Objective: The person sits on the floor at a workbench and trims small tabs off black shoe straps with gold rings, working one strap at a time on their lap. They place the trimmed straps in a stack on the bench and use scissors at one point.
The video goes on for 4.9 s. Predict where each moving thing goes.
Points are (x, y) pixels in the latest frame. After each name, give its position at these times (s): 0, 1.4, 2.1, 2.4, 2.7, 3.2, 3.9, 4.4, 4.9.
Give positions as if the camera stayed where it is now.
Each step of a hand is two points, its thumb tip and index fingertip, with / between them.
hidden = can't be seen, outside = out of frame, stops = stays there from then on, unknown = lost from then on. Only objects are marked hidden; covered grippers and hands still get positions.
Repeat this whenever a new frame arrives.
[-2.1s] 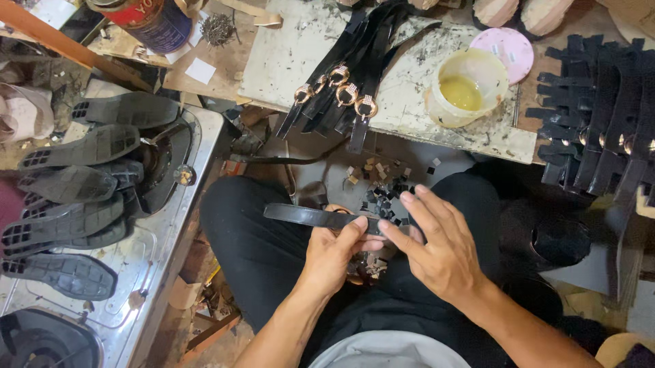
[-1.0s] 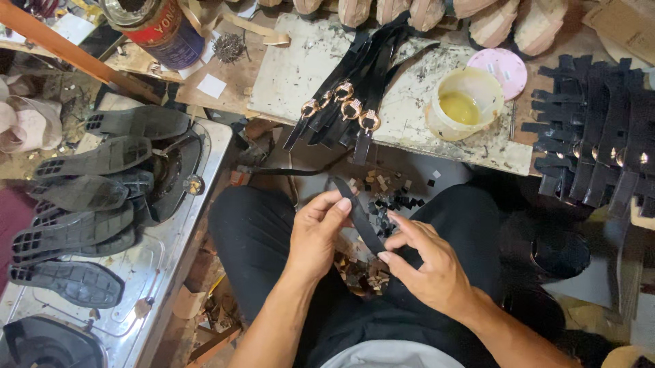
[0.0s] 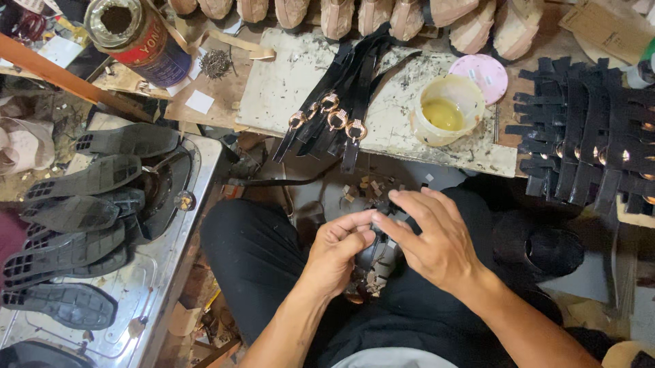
black strap with gold ring: (381, 256) (356, 239) (589, 186) (654, 163) (645, 166) outside hidden hidden hidden
left hand: (369, 234)/(377, 215) (353, 218)/(360, 198) (335, 230)/(334, 242) (332, 230)/(335, 248) (341, 236)/(341, 255) (357, 242)/(351, 256) (294, 193)/(296, 200) (295, 192)/(299, 197) (298, 187)/(301, 194)
right hand: (401, 228)/(378, 214) (382, 261)/(384, 215) (588, 207)/(646, 154) outside (654, 172)/outside outside/(577, 153) (326, 293)/(332, 288) (317, 303)/(313, 295) (345, 308)/(344, 307)

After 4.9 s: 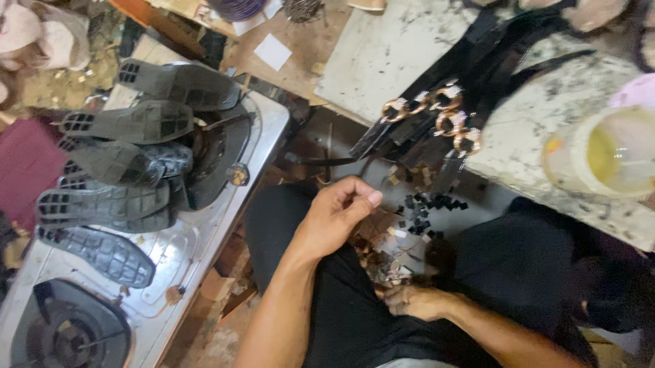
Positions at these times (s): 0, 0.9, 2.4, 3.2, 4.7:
black strap with gold ring: (416, 90) (416, 90) (416, 90) (416, 90) (369, 276)
left hand: (376, 198)/(375, 203) (388, 203)/(381, 207) (399, 206)/(391, 202) (456, 316)/(465, 323) (409, 299)/(409, 282)
right hand: (379, 313)/(376, 308) (383, 296)/(400, 313) (395, 274)/(389, 266) outside/(441, 290) (567, 220)/(607, 158)

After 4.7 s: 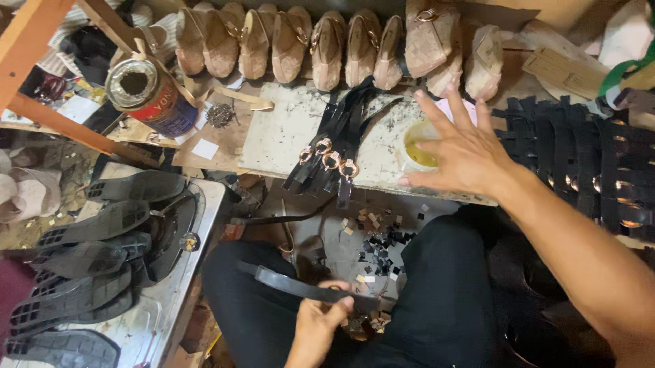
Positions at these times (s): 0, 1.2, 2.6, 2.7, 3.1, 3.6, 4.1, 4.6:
black strap with gold ring: (312, 291) (305, 272) (333, 246) (337, 253) (344, 256) (362, 271) (361, 278) (357, 276)
left hand: (351, 301)/(348, 288) (346, 275)/(334, 266) (332, 251)/(339, 257) (335, 250)/(341, 259) (345, 247)/(350, 233) (361, 261)/(369, 240) (361, 272)/(370, 247) (353, 270)/(360, 246)
right hand: (406, 186)/(416, 144) (381, 293)/(363, 281) (410, 186)/(421, 158) (420, 177)/(432, 161) (405, 207)/(410, 197) (390, 247)/(370, 229) (393, 245)/(366, 235) (388, 266)/(376, 234)

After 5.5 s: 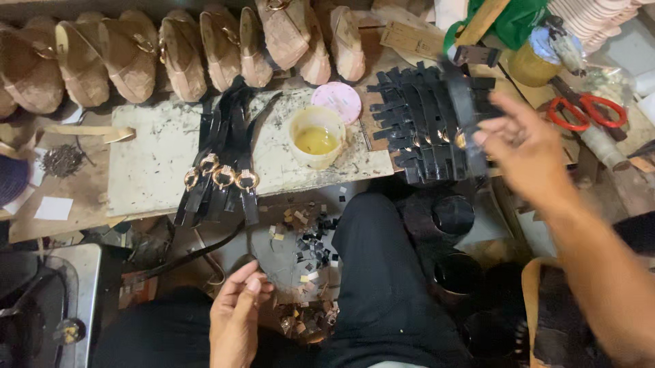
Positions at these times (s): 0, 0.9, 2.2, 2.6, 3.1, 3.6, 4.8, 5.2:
black strap with gold ring: (467, 118) (490, 121) hidden hidden hidden hidden hidden hidden
black strap with gold ring: (199, 153) (199, 153) (199, 153) (197, 155) (179, 129) (303, 293) (255, 259) (254, 263)
left hand: (253, 282)/(255, 265) (264, 281)/(268, 267) (267, 261)/(267, 248) (202, 174)/(189, 160) (184, 145)/(177, 140) (305, 296)/(314, 300) (263, 254)/(249, 248) (268, 258)/(254, 250)
right hand: (482, 138)/(494, 99) (501, 129)/(510, 104) (447, 160)/(446, 135) (388, 239)/(381, 209) (381, 262)/(377, 237) (349, 185)/(346, 152) (309, 284)/(298, 258) (315, 274)/(294, 265)

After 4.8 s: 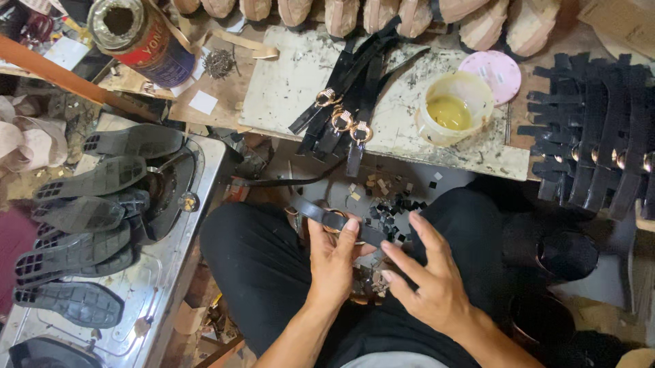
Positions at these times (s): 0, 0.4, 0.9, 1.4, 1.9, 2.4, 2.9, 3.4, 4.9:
black strap with gold ring: (341, 222) (339, 225) (341, 229) (397, 234) (366, 238) (385, 258) (387, 253) (373, 245) (447, 280)
left hand: (353, 222)/(341, 210) (356, 228)/(345, 215) (349, 232)/(338, 215) (395, 282)/(391, 241) (358, 217)/(360, 203) (386, 244)/(390, 227) (388, 255)/(393, 233) (370, 238)/(369, 217) (291, 224)/(299, 205)
right hand: (387, 271)/(387, 243) (396, 264)/(380, 247) (398, 253)/(381, 242) (397, 255)/(415, 214) (382, 273)/(390, 228) (404, 244)/(386, 221) (423, 230)/(403, 219) (395, 272)/(396, 225) (458, 299)/(469, 265)

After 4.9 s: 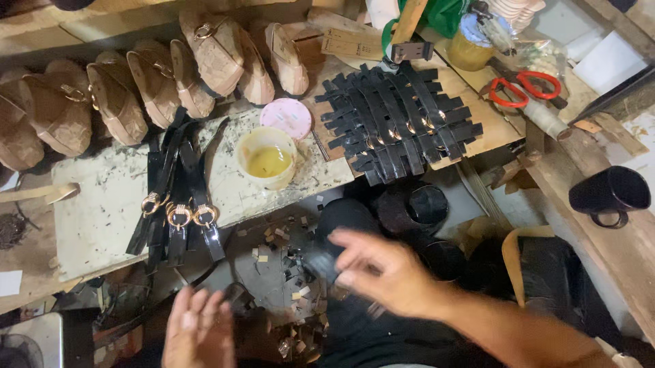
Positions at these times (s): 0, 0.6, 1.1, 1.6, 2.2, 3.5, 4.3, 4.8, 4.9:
black strap with gold ring: (333, 271) (474, 79) (448, 89) (451, 103) (446, 106) (416, 94) (416, 94) hidden hidden
black strap with gold ring: (161, 181) (161, 181) (161, 181) (161, 181) (161, 181) (154, 163) (170, 303) (197, 299) (203, 295)
left hand: (184, 320)/(187, 296) (134, 347)/(173, 347) (167, 334)/(188, 332) (196, 319)/(210, 322) (206, 323)/(216, 328) (147, 181)/(133, 170) (217, 283)/(220, 282) (231, 284)/(229, 279) (236, 285)/(231, 278)
right hand: (346, 280)/(339, 249) (477, 61)/(495, 18) (462, 95)/(481, 52) (461, 97)/(466, 69) (448, 98)/(455, 72) (414, 220)/(407, 200) (316, 177)/(305, 150) (256, 169)/(265, 144) (261, 160)/(260, 128)

